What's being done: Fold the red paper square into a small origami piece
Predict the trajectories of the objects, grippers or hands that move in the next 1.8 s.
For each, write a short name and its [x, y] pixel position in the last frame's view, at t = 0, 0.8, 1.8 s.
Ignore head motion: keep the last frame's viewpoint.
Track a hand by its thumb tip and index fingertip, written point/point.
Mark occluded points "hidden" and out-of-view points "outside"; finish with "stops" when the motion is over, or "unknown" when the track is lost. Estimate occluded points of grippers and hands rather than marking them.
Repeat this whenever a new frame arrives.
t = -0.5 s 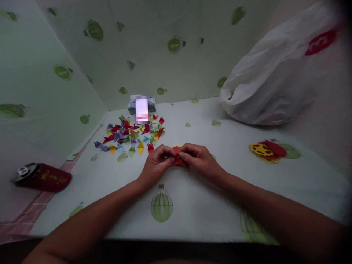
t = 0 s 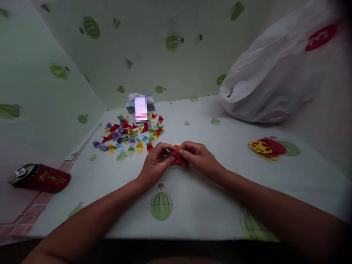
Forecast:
small red origami piece: [176, 154] [167, 155] [162, 135]
left hand: [176, 158]/[175, 152] [165, 154]/[168, 155] [162, 134]/[164, 134]
right hand: [178, 151]/[181, 157] [181, 147]/[184, 150] [181, 149]/[182, 153]

